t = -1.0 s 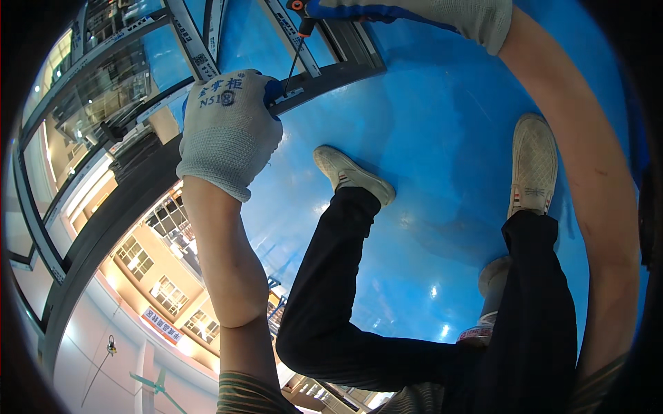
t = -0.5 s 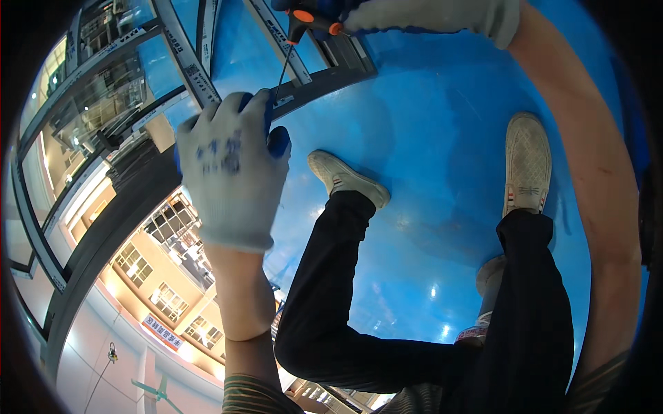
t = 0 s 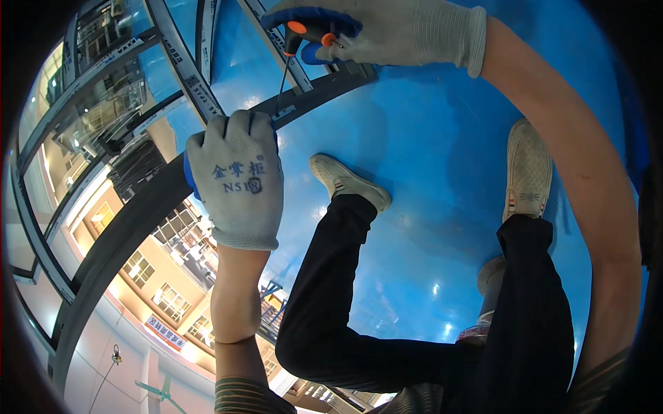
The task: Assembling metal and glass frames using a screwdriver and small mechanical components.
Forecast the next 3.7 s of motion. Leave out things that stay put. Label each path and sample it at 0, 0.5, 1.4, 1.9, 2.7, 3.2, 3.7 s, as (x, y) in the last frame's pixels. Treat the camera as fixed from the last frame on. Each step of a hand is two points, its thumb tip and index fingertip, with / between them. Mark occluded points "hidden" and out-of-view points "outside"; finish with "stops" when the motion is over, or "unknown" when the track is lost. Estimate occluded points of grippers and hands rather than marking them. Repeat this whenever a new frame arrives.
orange and black T-handle screwdriver: (293, 43) (301, 48) (328, 60) (340, 61) (344, 85) (315, 54) (359, 48)
left hand: (259, 130)/(257, 120) (268, 127)/(269, 120) (407, 175)/(398, 152) (403, 150)/(393, 131) (400, 120)/(386, 97) (381, 110)/(367, 88) (429, 173)/(414, 118)
right hand: (309, 46)/(271, 32) (308, 60)/(313, 62) (336, 60)/(320, 38) (349, 68)/(329, 51) (354, 77)/(314, 66) (333, 67)/(295, 33) (337, 19)/(345, 24)

